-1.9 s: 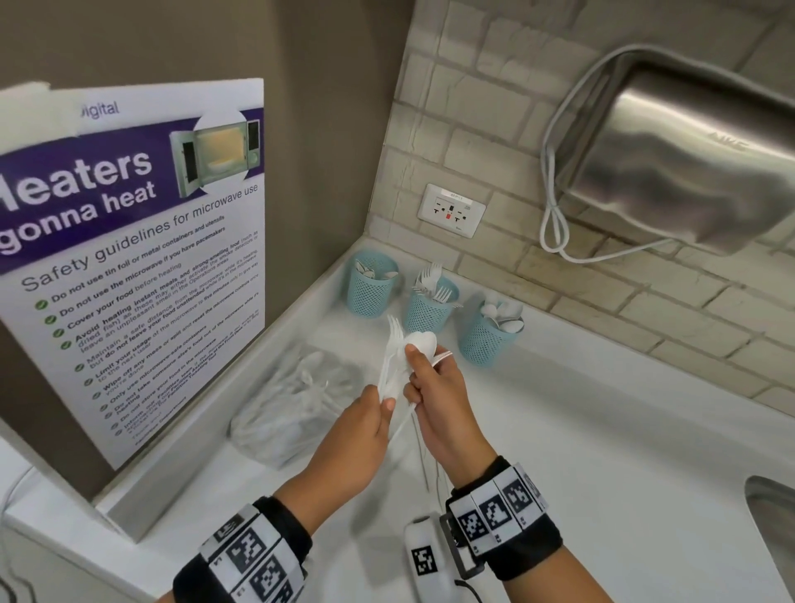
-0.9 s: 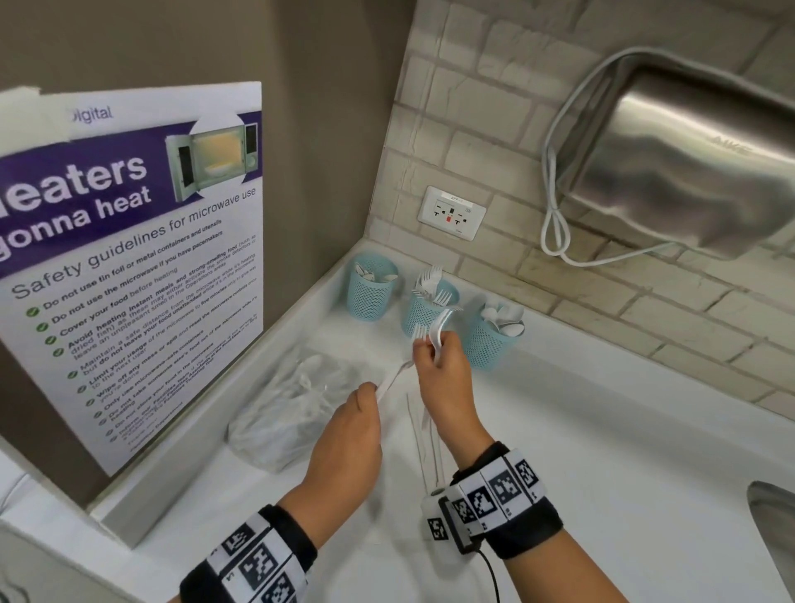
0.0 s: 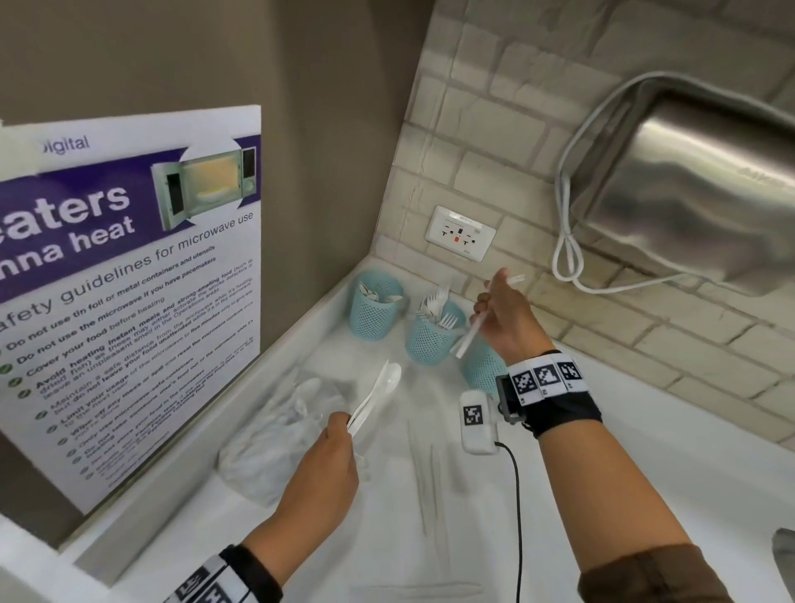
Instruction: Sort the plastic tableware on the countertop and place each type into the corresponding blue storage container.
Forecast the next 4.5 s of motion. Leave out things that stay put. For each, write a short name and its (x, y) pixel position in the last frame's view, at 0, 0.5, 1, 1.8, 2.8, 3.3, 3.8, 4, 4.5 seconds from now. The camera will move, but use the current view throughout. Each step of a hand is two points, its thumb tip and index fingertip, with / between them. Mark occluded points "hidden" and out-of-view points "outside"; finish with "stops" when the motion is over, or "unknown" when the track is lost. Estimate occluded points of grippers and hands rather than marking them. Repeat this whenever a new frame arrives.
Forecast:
bunch of white plastic forks: (478, 323) (479, 300) (441, 315) hidden hidden hidden hidden hidden hidden
bunch of white plastic spoons: (373, 400) (370, 395) (370, 388) (405, 410) (527, 346) (517, 351) hidden hidden hidden
left hand: (350, 435)/(359, 431) (347, 434)/(356, 430) (344, 432)/(353, 436) (388, 457)/(392, 427) (386, 468)/(385, 434) (378, 463)/(376, 434) (366, 472)/(364, 457) (361, 471)/(360, 457) (334, 441)/(344, 419)
right hand: (498, 274)/(479, 283) (477, 285)/(483, 280) (461, 299)/(483, 274) (407, 391)/(402, 396) (557, 354)/(560, 322) (522, 364)/(520, 340) outside/(420, 579) (423, 597)/(424, 599) (424, 502)/(455, 498)

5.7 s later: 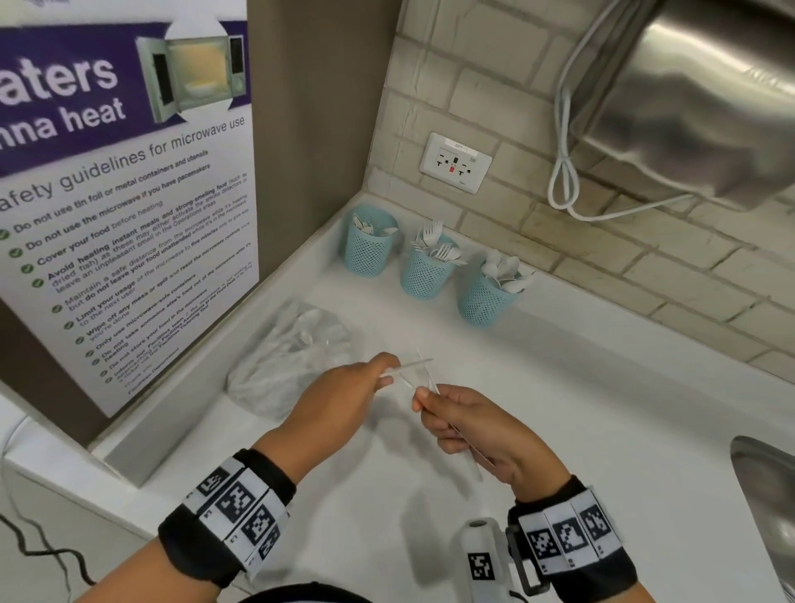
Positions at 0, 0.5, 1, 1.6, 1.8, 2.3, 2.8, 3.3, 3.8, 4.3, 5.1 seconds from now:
bunch of white plastic knives: (429, 385) (472, 352) (415, 359) (375, 362) (375, 360) (387, 301) (401, 340) (381, 339) (377, 309) (417, 227) (361, 213)
left hand: (375, 381)/(400, 366) (382, 348)/(403, 363) (380, 333)/(405, 346) (391, 334)/(397, 352) (380, 318)/(392, 336) (392, 325)/(406, 330) (392, 369)/(402, 374) (384, 355)/(380, 363) (374, 334)/(364, 337) (351, 333)/(336, 318) (323, 338)/(314, 327)
right hand: (418, 388)/(415, 410) (468, 352)/(464, 345) (412, 370)/(406, 367) (396, 374)/(389, 358) (400, 365)/(386, 360) (416, 325)/(384, 331) (385, 342)/(391, 320) (374, 332)/(378, 316) (386, 289)/(391, 288) (447, 205)/(448, 205) (395, 214)/(403, 199)

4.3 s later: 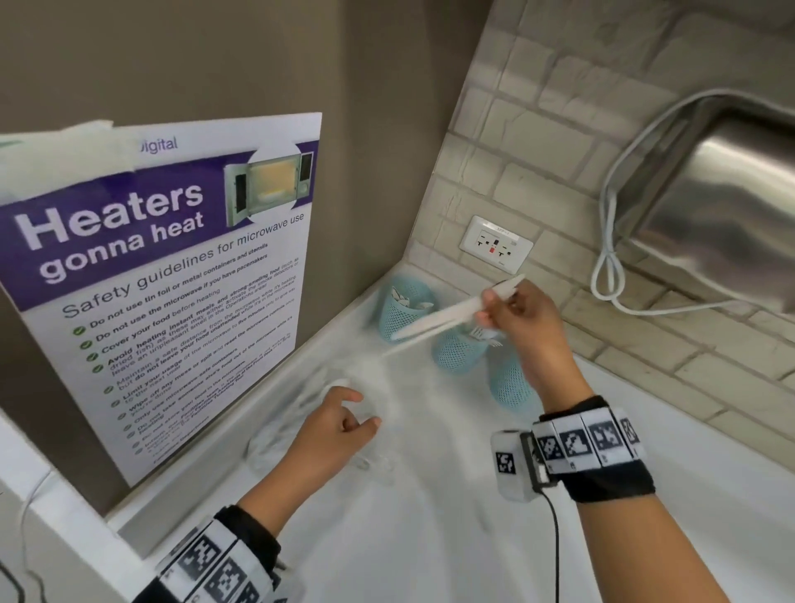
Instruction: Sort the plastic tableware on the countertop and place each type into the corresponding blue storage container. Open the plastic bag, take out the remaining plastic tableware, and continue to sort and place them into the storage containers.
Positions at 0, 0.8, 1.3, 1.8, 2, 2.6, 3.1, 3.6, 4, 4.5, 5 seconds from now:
clear plastic bag of cutlery: (298, 416) (298, 416) (338, 423) (396, 486) (426, 531) (436, 570) (424, 548) (395, 566) (419, 525) (440, 529) (421, 506)
bunch of white plastic knives: (455, 315) (400, 288) hidden hidden hidden hidden hidden hidden hidden hidden hidden
left hand: (378, 415)/(364, 396) (348, 415)/(341, 401) (343, 430)/(328, 404) (388, 438)/(394, 442) (420, 465)/(424, 468) (436, 509)/(441, 507) (412, 465)/(416, 472) (397, 446)/(403, 460) (379, 386)/(393, 401) (407, 500)/(378, 489) (375, 392)/(387, 393)
right hand: (486, 294)/(487, 293) (433, 293)/(441, 277) (426, 405)/(418, 389) (433, 485)/(426, 457) (434, 510)/(436, 462) (433, 527)/(439, 523) (450, 532)/(465, 479) (461, 488)/(461, 479) (521, 483)/(486, 472) (521, 473)/(523, 476) (479, 500)/(463, 516)

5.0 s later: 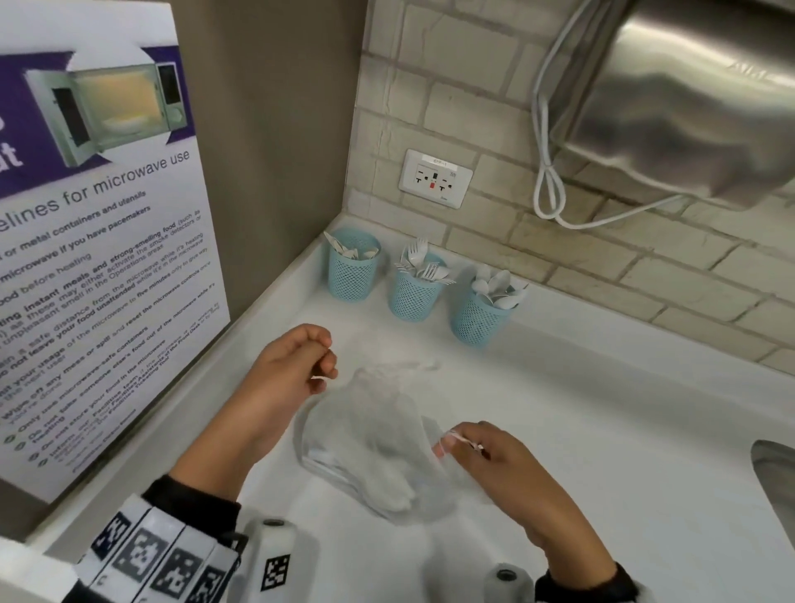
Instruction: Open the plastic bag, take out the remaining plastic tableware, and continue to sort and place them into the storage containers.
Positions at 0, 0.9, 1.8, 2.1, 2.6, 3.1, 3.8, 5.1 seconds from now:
clear plastic bag of cutlery: (370, 448) (361, 448) (386, 460) (387, 448) (385, 451) (401, 449) (384, 446) (385, 451)
left hand: (323, 348)/(334, 346) (351, 347)/(356, 364) (335, 430)/(309, 442) (329, 390)/(341, 406) (326, 372)/(305, 377) (339, 365)/(331, 382) (362, 371)/(364, 395) (333, 400)/(302, 354)
right hand: (447, 433)/(433, 451) (433, 417)/(420, 440) (451, 428)/(466, 423) (456, 408)/(447, 409) (458, 429)/(465, 431) (450, 433)/(461, 420) (438, 449)/(433, 458) (477, 428)/(488, 421)

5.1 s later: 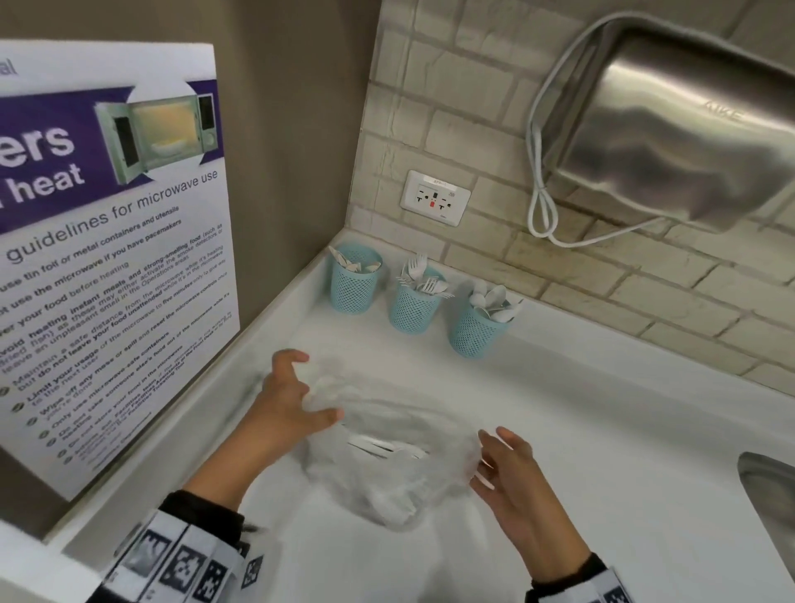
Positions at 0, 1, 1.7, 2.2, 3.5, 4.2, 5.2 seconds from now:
clear plastic bag of cutlery: (388, 458) (389, 465) (376, 466) (373, 479) stops
bunch of white plastic forks: hidden hidden hidden hidden hidden (407, 429) (401, 354)
bunch of white plastic spoons: hidden hidden hidden hidden hidden (392, 398) (376, 350)
left hand: (338, 407)/(309, 362) (353, 405)/(316, 384) (323, 407)/(334, 393) (352, 424)/(376, 394) (332, 417)/(363, 389) (377, 345)/(419, 385) (388, 363)/(390, 338)
right hand: (476, 436)/(486, 430) (453, 437)/(444, 441) (453, 426)/(448, 435) (349, 457)/(353, 425) (367, 428)/(372, 433) (362, 407)/(374, 405) (410, 377)/(422, 358)

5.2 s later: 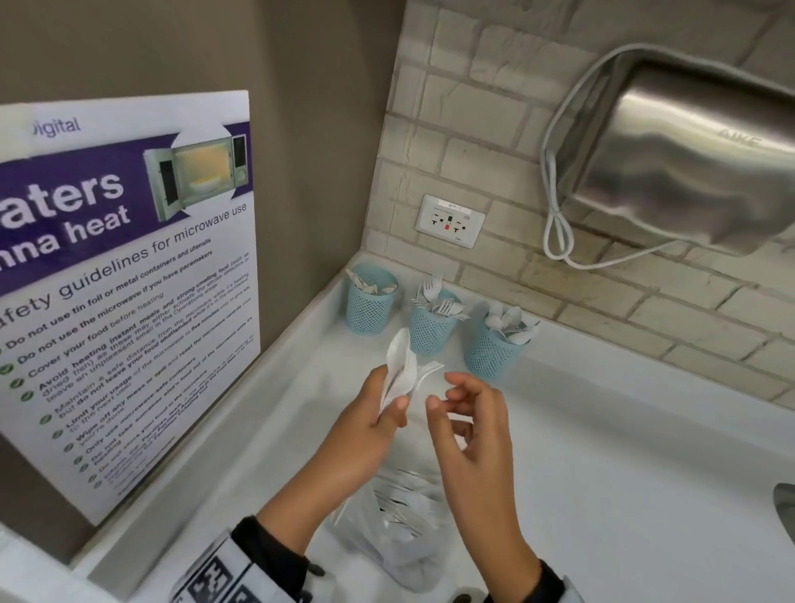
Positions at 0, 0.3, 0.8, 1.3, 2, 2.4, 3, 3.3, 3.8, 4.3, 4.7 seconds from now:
bunch of white plastic forks: (420, 379) (438, 380) (444, 377) (473, 366) (485, 279) (475, 285) hidden hidden hidden hidden hidden
bunch of white plastic spoons: (395, 375) (401, 372) (411, 368) (421, 371) (376, 363) (378, 364) (375, 372) (387, 371) (411, 357) (542, 303) (536, 324)
white plastic knife: hidden hidden hidden hidden (334, 492) (345, 478) (352, 457) (360, 425) (382, 400) (368, 375) (377, 378)
left hand: (407, 389)/(409, 363) (422, 399)/(419, 359) (417, 401)/(422, 358) (414, 401)/(431, 379) (374, 378)/(374, 409) (375, 386)/(385, 405) (374, 380)/(390, 373) (376, 374)/(397, 362) (390, 392)/(409, 368) (366, 382)/(392, 383) (375, 385)/(398, 376)
right hand: (430, 403)/(442, 384) (441, 374)/(428, 380) (418, 368)/(408, 375) (484, 346)/(465, 336) (484, 278)/(487, 263) (471, 288)/(462, 275) (419, 304)/(417, 292) (390, 355)/(392, 354) (400, 342)/(401, 343) (555, 301)/(557, 295) (547, 310)/(553, 308)

